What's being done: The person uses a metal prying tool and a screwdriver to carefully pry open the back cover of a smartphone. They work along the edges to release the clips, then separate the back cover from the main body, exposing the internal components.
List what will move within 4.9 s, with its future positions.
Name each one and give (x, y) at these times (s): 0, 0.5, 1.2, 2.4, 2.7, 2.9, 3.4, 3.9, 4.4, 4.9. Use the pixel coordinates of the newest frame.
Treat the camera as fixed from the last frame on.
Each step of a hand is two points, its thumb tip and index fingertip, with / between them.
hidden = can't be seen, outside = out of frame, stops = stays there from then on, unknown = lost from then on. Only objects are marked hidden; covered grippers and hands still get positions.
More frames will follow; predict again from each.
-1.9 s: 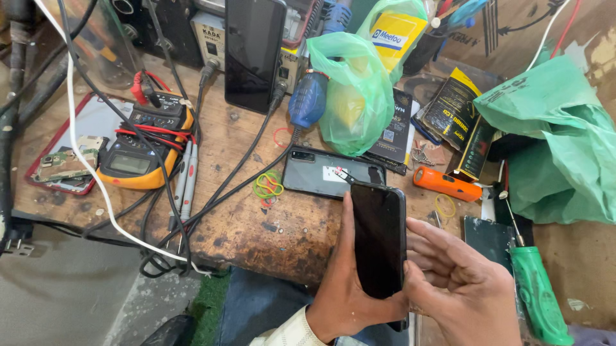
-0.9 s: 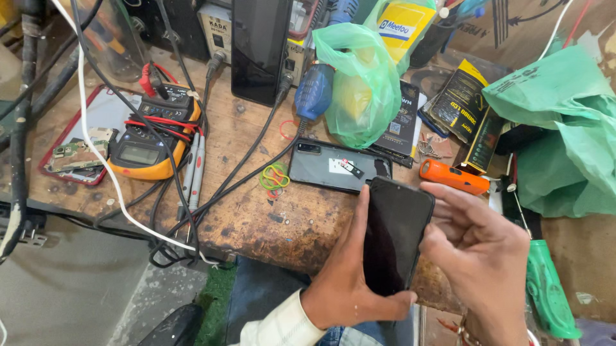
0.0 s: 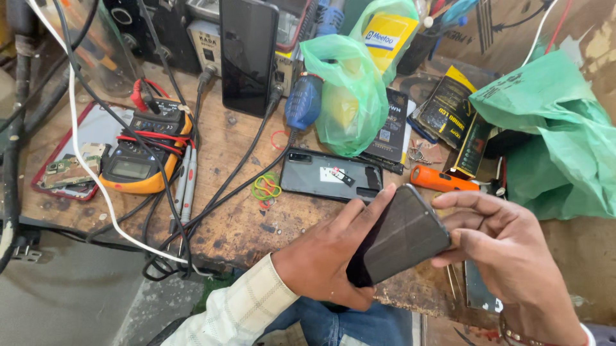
smartphone main body: (398, 236) (359, 242) (364, 259) (344, 265) (349, 266) (348, 271) (350, 283) (346, 281) (350, 278) (344, 283)
phone back frame with metal plate: hidden hidden hidden (346, 267) (349, 268) (349, 272) (351, 285) (347, 284) (357, 280) (362, 280)
left hand: (370, 299)/(385, 182) (387, 288)/(342, 179) (389, 323)/(331, 208) (302, 264)/(365, 221) (309, 248)/(370, 228) (309, 253)/(371, 234) (303, 271)/(365, 238) (296, 257)/(335, 216) (318, 256)/(335, 215) (319, 257)/(340, 216)
right hand: (454, 232)/(438, 203) (424, 253)/(423, 206) (392, 281)/(394, 225) (371, 307)/(393, 270) (332, 326)/(389, 268) (332, 323)/(397, 259) (348, 314)/(382, 254) (368, 302)/(391, 268) (344, 319)/(364, 245) (351, 316)/(368, 247)

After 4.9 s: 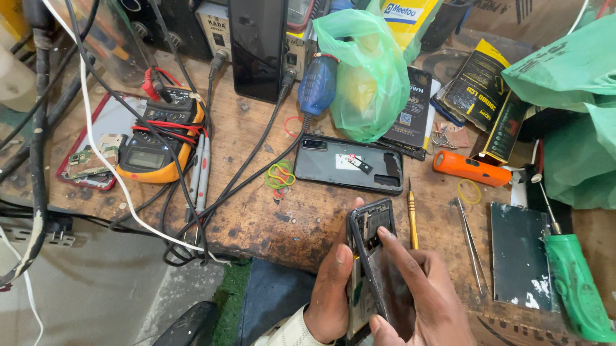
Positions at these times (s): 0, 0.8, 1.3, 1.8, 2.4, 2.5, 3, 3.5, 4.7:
smartphone main body: (364, 274) (347, 263) (352, 244) stops
phone back frame with metal plate: (383, 271) (496, 279) (442, 221) (466, 226) (483, 231) (484, 231) (485, 232) (489, 235) (495, 261)
left hand: (337, 248)/(359, 204) (309, 239)/(336, 198) (306, 209)/(365, 196) (309, 208)/(355, 188) (309, 210)/(359, 193) (308, 210)/(360, 193) (308, 210)/(359, 193) (309, 208)/(355, 188) (310, 208)/(360, 190)
right hand: (372, 308)/(389, 237) (410, 322)/(483, 224) (455, 235)/(427, 207) (495, 240)/(448, 211) (535, 245)/(459, 196) (541, 250)/(461, 198) (549, 252)/(459, 196) (555, 246)/(463, 200) (534, 254)/(467, 211)

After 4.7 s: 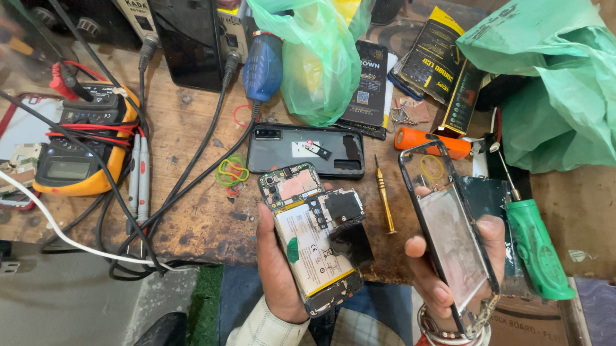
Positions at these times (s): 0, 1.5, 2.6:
phone back frame with metal plate: (449, 238) (450, 220) (532, 320)
left hand: (256, 207)/(311, 181) (261, 207)/(318, 183) (254, 209)/(294, 179)
right hand: (486, 227)/(420, 191) (471, 237)/(445, 183) (559, 332)/(566, 278)

